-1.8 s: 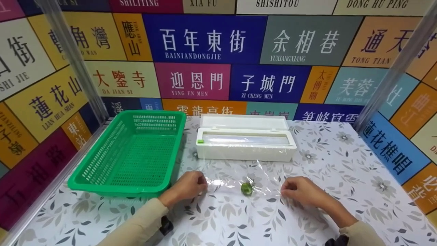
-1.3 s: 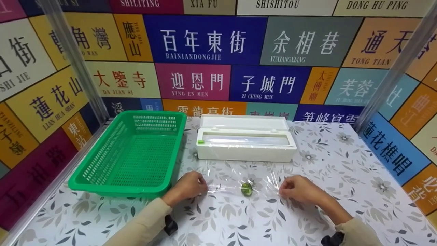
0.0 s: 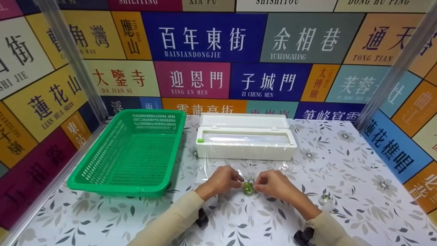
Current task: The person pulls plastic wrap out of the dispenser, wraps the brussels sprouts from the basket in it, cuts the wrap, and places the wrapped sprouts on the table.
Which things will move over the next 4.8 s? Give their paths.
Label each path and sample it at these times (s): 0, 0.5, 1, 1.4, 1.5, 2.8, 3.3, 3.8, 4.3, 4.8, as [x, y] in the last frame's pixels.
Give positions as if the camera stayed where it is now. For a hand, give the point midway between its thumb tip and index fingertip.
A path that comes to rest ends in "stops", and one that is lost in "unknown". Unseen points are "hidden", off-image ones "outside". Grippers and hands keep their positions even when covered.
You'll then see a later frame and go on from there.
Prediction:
brussels sprout: [248, 189] [247, 188] [246, 186] [247, 184] [246, 183] [247, 174] [244, 170] [245, 167] [244, 164] [243, 161]
sheet of clear plastic wrap: [246, 174] [246, 172] [246, 171] [246, 169] [246, 169] [247, 162] [245, 160] [245, 158] stops
left hand: [247, 181] [246, 182] [247, 182] [248, 180] [248, 179] [248, 170] [246, 168] [246, 164] [247, 161] [248, 159]
right hand: [260, 184] [255, 185] [253, 184] [253, 180] [254, 178] [254, 171] [252, 169] [253, 165] [252, 163] [252, 162]

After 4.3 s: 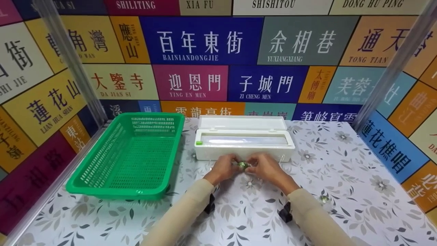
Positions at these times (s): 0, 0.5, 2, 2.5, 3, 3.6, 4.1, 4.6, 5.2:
sheet of clear plastic wrap: [242, 159] [242, 158] [244, 171] stops
green slide cutter: [199, 143] [199, 143] [199, 143] [199, 143] [199, 143] [199, 143] [201, 143] [203, 142] [247, 144]
left hand: [245, 163] [246, 161] [210, 142] stops
right hand: [250, 164] [250, 163] [229, 140] [214, 138] [205, 140] [202, 139] [207, 141] [209, 142] [254, 141]

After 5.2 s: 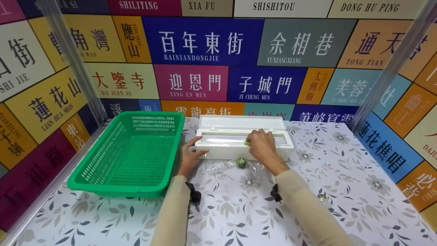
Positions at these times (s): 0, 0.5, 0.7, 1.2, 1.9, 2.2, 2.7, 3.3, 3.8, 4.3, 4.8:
sheet of clear plastic wrap: [241, 166] [241, 166] [241, 166] [241, 166] [242, 159] [242, 159] [243, 159] [245, 158] [246, 158] [247, 161] [246, 166]
green slide cutter: [247, 143] [289, 144] [289, 144] hidden hidden hidden hidden hidden hidden [289, 144] [289, 144]
left hand: [209, 141] [209, 141] [208, 141] [209, 141] [209, 143] [208, 143] [208, 144] [207, 146] [207, 146] [207, 155] [205, 171]
right hand: [253, 141] [295, 140] [296, 141] [292, 139] [285, 145] [286, 144] [287, 146] [287, 144] [288, 146] [289, 158] [289, 169]

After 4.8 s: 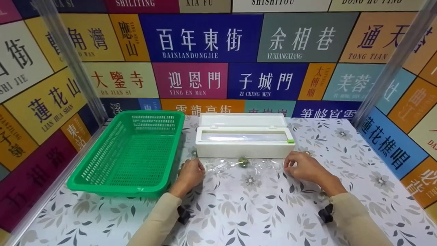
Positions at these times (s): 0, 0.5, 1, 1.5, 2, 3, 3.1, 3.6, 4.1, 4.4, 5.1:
brussels sprout: [243, 162] [243, 162] [243, 162] [244, 161] [242, 161] [240, 162] [241, 162] [243, 162] [240, 168] [241, 174] [236, 170]
sheet of clear plastic wrap: [244, 166] [245, 165] [246, 165] [245, 164] [243, 164] [242, 164] [242, 164] [245, 165] [240, 168] [241, 175] [238, 174]
left hand: [206, 169] [221, 160] [241, 151] [245, 157] [243, 159] [242, 159] [241, 159] [245, 164] [244, 166] [244, 168] [239, 165]
right hand: [290, 166] [279, 151] [260, 143] [249, 157] [252, 159] [248, 161] [248, 162] [251, 159] [247, 168] [244, 176] [247, 172]

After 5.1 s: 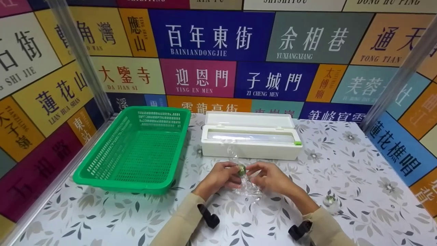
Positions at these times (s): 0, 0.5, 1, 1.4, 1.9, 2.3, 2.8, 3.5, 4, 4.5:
brussels sprout: [242, 170] [241, 171] [243, 177] [245, 182] [245, 183] [244, 180] [242, 182] [241, 179] [240, 179] [245, 178]
left hand: [245, 165] [244, 167] [244, 171] [246, 175] [248, 174] [247, 174] [247, 177] [246, 176] [243, 173] [246, 169]

